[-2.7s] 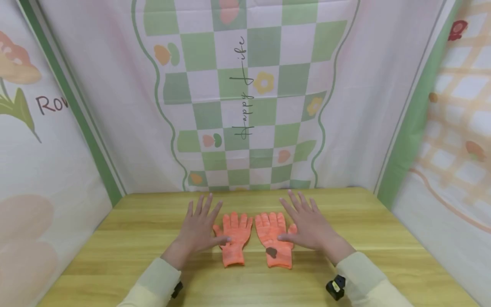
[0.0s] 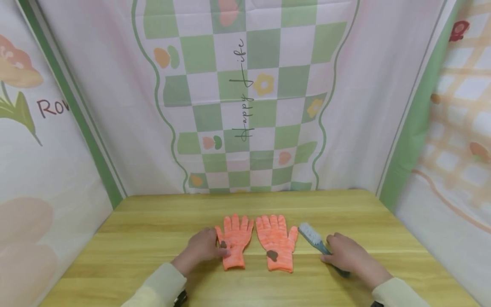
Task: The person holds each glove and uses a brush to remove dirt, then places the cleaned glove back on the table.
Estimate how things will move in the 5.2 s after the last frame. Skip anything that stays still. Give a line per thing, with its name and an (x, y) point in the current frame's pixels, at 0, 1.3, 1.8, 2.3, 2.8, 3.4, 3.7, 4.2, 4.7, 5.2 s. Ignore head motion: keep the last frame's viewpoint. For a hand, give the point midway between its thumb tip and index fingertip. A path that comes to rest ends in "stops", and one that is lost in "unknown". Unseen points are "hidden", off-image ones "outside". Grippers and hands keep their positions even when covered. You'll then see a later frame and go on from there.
orange glove with a stain near the thumb: (235, 241) (234, 240) (234, 240) (232, 241) (231, 240) (232, 240) (234, 240) (238, 242) (245, 244) (248, 247)
gray-blue cleaning brush: (323, 248) (324, 248) (324, 248) (324, 248) (328, 239) (312, 227) (299, 227) (283, 231) (270, 234) (268, 239)
left hand: (234, 250) (232, 243) (232, 245) (232, 245) (232, 244) (233, 239) (236, 238) (242, 237) (249, 238) (253, 240)
right hand: (334, 252) (337, 251) (337, 252) (335, 252) (338, 246) (322, 232) (310, 231) (294, 238) (281, 242) (279, 248)

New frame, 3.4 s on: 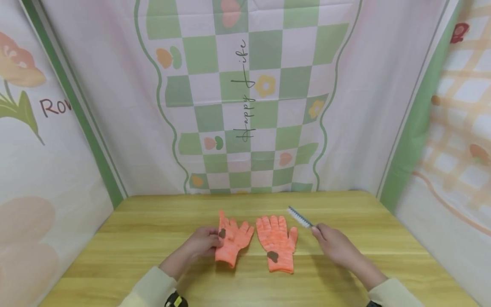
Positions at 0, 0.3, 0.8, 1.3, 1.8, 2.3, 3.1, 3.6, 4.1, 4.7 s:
orange glove with a stain near the thumb: (232, 240) (234, 240) (238, 243) (246, 245) (249, 247) (249, 250) (251, 250) (248, 245) (248, 250) (250, 252)
gray-blue cleaning brush: (313, 228) (300, 228) (284, 232) (271, 235) (269, 240) (271, 242) (277, 242) stops
left hand: (234, 240) (237, 238) (243, 238) (250, 239) (253, 241) (254, 244) (253, 243) (250, 238) (252, 242) (254, 245)
right hand: (323, 233) (311, 233) (295, 239) (282, 243) (280, 249) (282, 251) (288, 250) stops

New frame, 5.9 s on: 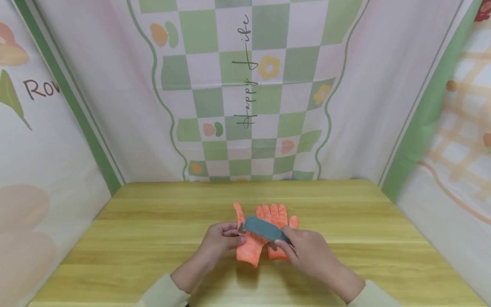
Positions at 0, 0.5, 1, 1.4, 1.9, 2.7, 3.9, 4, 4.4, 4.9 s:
gray-blue cleaning brush: (277, 235) (293, 226) (278, 234) (276, 235) (278, 233) (273, 231) (276, 233) (277, 234) (284, 230) (272, 234)
right hand: (288, 241) (302, 233) (288, 240) (287, 242) (289, 240) (285, 239) (286, 240) (288, 239) (296, 238) (284, 243)

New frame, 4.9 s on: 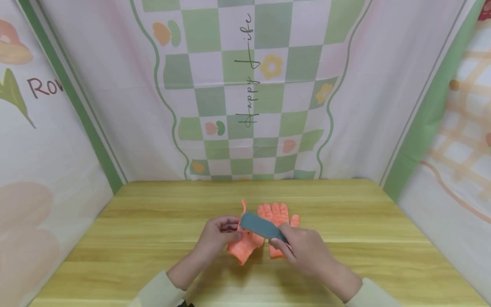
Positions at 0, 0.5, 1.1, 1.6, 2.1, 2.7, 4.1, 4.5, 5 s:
gray-blue cleaning brush: (274, 233) (273, 234) (274, 236) (290, 230) (276, 229) (272, 233) (271, 231) (273, 232) (279, 232)
right hand: (286, 241) (285, 242) (287, 245) (300, 239) (287, 236) (285, 241) (284, 240) (284, 241) (291, 241)

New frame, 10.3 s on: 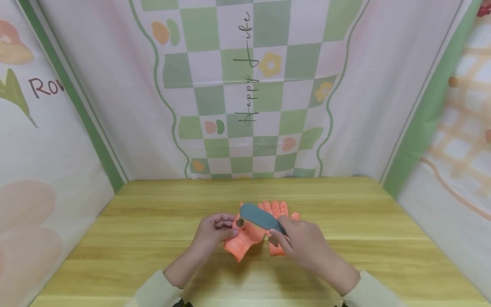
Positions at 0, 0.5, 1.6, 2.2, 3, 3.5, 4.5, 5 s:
gray-blue cleaning brush: (272, 223) (268, 229) (272, 224) (271, 228) (282, 221) (267, 230) (280, 226) (264, 230)
right hand: (286, 233) (281, 237) (284, 233) (283, 237) (292, 231) (278, 237) (290, 234) (277, 238)

